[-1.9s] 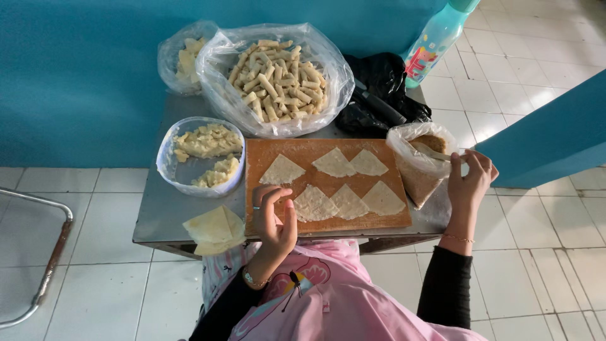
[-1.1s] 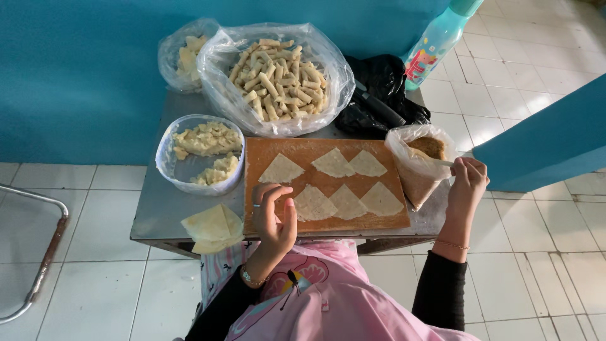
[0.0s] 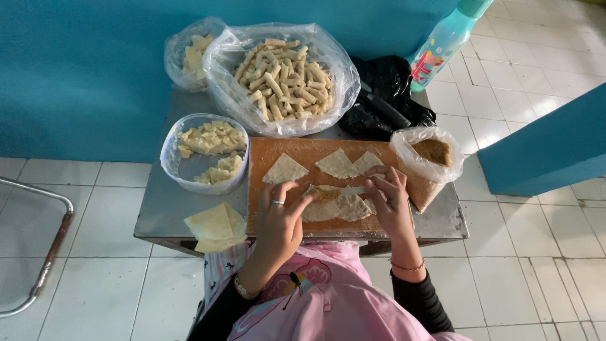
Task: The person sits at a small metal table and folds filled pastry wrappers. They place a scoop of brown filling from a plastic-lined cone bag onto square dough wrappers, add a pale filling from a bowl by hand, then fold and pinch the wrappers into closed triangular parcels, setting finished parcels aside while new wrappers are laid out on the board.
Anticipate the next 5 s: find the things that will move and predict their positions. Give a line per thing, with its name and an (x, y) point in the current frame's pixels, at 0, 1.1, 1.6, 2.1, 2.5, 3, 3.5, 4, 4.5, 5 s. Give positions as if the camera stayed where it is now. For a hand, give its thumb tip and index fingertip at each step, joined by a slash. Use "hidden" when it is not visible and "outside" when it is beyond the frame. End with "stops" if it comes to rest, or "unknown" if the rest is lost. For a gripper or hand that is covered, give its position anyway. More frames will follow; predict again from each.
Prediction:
small pale plastic spoon: (339, 192) (336, 179) (366, 180) (363, 176) (364, 175) (403, 177) (405, 176) (408, 170) (334, 146) (291, 142)
left hand: (296, 212)/(311, 195) (289, 202)/(303, 186) (323, 201)/(341, 182) (324, 196)/(340, 174) (323, 193)/(339, 176) (364, 194)/(384, 175) (369, 189)/(385, 173) (359, 180)/(377, 162) (278, 174)/(296, 148) (260, 176)/(270, 147)
right hand: (367, 184)/(362, 193) (364, 171)/(364, 180) (395, 170)/(393, 171) (388, 167)/(389, 170) (391, 168)/(390, 170) (434, 173)/(433, 178) (432, 173)/(431, 177) (440, 165)/(437, 175) (362, 132)/(362, 137) (310, 129)/(313, 132)

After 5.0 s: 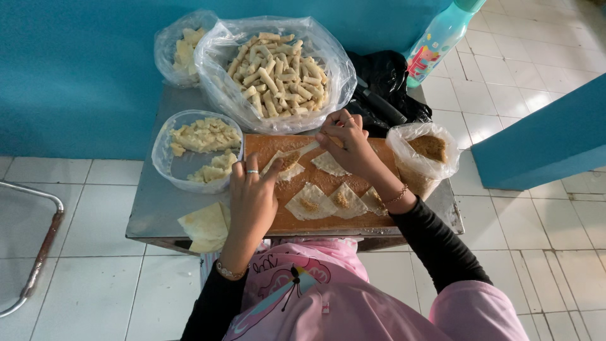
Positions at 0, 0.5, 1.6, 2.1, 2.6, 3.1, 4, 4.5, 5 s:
small pale plastic spoon: (297, 154) (294, 148) (393, 165) (394, 160) (404, 157) (425, 159) (440, 155) (458, 161) (479, 157)
left hand: (266, 191)/(277, 161) (263, 185)/(272, 160) (352, 175)/(367, 161) (347, 176)/(362, 160) (362, 164)/(374, 153) (386, 170)/(408, 158) (395, 160)/(391, 165) (351, 187)/(345, 181) (324, 215)/(313, 207)
right hand: (317, 141)/(320, 143) (314, 135)/(317, 139) (410, 152)/(409, 152) (409, 147)/(408, 151) (423, 146)/(421, 149) (442, 151)/(439, 152) (463, 150)/(457, 153) (487, 164)/(484, 168) (365, 224)/(369, 216)

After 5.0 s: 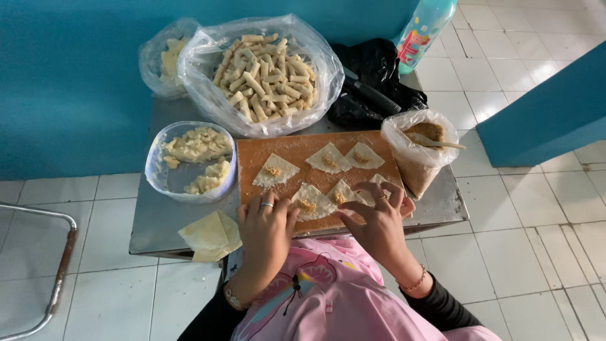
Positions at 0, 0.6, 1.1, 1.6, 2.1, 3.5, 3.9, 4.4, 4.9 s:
triangular dough wrapper: (310, 203) (313, 198) (314, 199) (311, 194) (309, 194) (309, 192) (306, 191) stops
left hand: (297, 212)/(287, 204) (303, 207)/(301, 203) (306, 210)/(313, 190) (311, 221)/(316, 207) (304, 211)/(305, 206) (305, 209)/(305, 203) (294, 213)/(299, 199) (298, 204)/(295, 203) (295, 208)/(300, 195)
right hand: (338, 216)/(341, 208) (333, 207)/(332, 200) (325, 212)/(322, 200) (317, 221)/(321, 200) (320, 217)/(319, 204) (314, 213)/(309, 200) (312, 207)/(310, 199) stops

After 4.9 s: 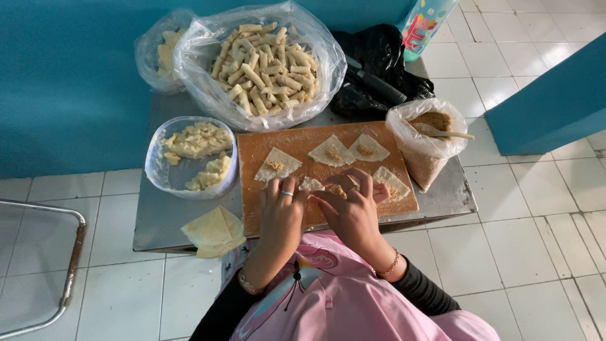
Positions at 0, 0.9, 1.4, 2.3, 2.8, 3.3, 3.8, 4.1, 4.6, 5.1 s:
triangular dough wrapper: (310, 187) (306, 182) (308, 175) (318, 117) hidden hidden hidden hidden hidden hidden
triangular dough wrapper: (337, 190) (337, 190) (337, 190) (337, 190) (337, 190) (337, 190) (351, 197) (354, 193) stops
left hand: (301, 203)/(306, 190) (302, 203)/(302, 176) (300, 195)/(305, 168) (307, 194)/(303, 181) (315, 195)/(309, 184) (334, 205)/(327, 200) (344, 197)/(340, 192) (346, 199)/(347, 181) (341, 207)/(352, 184) (341, 201)/(349, 184)
right hand: (317, 201)/(314, 191) (328, 197)/(313, 179) (321, 193)/(310, 174) (325, 124)/(322, 115) (354, 123)/(346, 110) (367, 203)/(372, 193) (358, 201)/(362, 184) (358, 202)/(362, 184) (359, 203)/(363, 182) (353, 205)/(359, 178)

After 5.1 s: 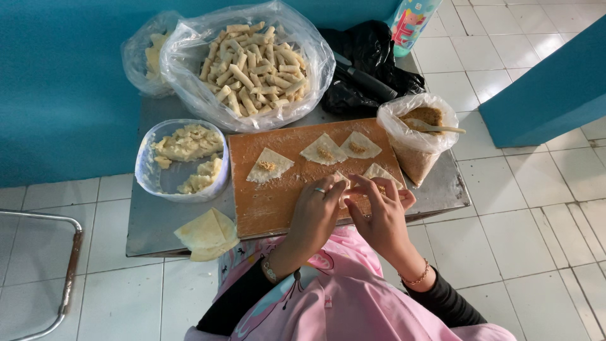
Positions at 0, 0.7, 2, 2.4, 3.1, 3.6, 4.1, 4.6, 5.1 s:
triangular dough wrapper: (342, 187) (340, 185) (339, 184) (338, 183) (337, 183) (339, 180) (336, 175) (337, 170) (340, 171)
left hand: (335, 199)/(342, 181) (338, 202)/(339, 194) (334, 195)/(329, 188) (328, 205)/(328, 201) (329, 201)/(331, 190) (328, 202)/(331, 174) (324, 202)/(329, 172) (324, 204)/(323, 182) (324, 198)/(339, 162)
right hand: (347, 202)/(352, 175) (346, 198)/(345, 182) (343, 201)/(341, 191) (346, 195)/(342, 187) (346, 195)/(341, 185) (349, 202)/(340, 184) (349, 195)/(339, 173) (348, 193)/(340, 169) (348, 187)/(341, 173)

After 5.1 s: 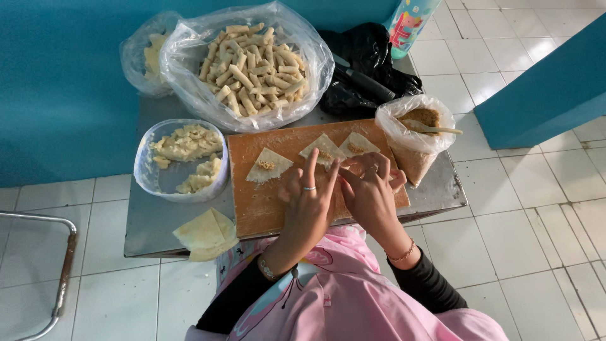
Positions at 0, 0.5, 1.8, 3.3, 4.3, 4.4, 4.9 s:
left hand: (322, 196)/(337, 160) (320, 186)/(324, 162) (360, 190)/(358, 182) (369, 191)/(371, 190) (372, 186)/(371, 183) (374, 184)/(370, 184) (369, 189)/(368, 181)
right hand: (345, 186)/(338, 171) (337, 170)/(336, 161) (393, 190)/(397, 181) (396, 187)/(405, 165) (385, 184)/(388, 170) (385, 184)/(387, 176) (383, 183)/(382, 173)

